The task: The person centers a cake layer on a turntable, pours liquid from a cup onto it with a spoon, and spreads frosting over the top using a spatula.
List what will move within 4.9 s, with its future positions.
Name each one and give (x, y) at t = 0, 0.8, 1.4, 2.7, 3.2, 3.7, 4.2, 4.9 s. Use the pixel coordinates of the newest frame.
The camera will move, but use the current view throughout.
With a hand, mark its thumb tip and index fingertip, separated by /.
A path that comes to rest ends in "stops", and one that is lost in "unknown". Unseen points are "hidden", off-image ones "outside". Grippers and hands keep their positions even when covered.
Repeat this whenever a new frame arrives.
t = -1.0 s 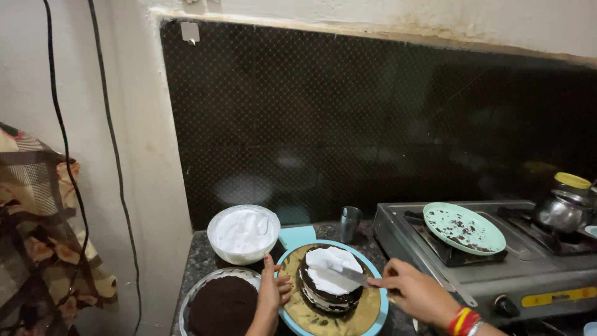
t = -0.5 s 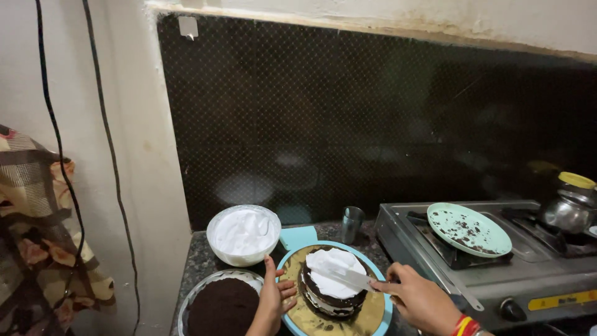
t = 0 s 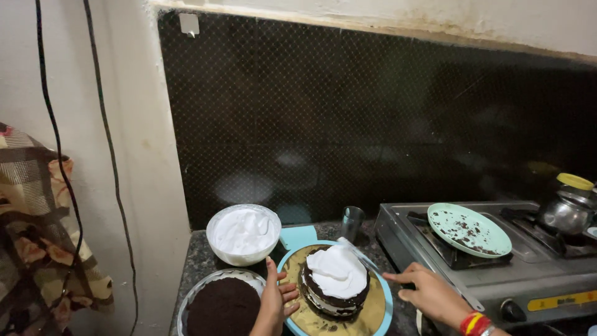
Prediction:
metal icing spatula: (366, 259) (368, 267) (362, 284) (353, 244) (357, 273) (369, 267) (362, 267) (365, 285)
left hand: (268, 261)/(284, 276) (268, 258)/(283, 266) (265, 256)/(284, 265) (266, 244)/(281, 249) (269, 244)/(283, 253) (279, 251)/(286, 268) (272, 257)/(283, 274) (271, 262)/(284, 279)
right hand: (402, 296)/(385, 277) (405, 290)/(383, 272) (398, 301)/(373, 283) (383, 251)/(371, 245) (395, 282)/(368, 273) (400, 288)/(383, 273) (389, 290)/(375, 275) (397, 306)/(381, 291)

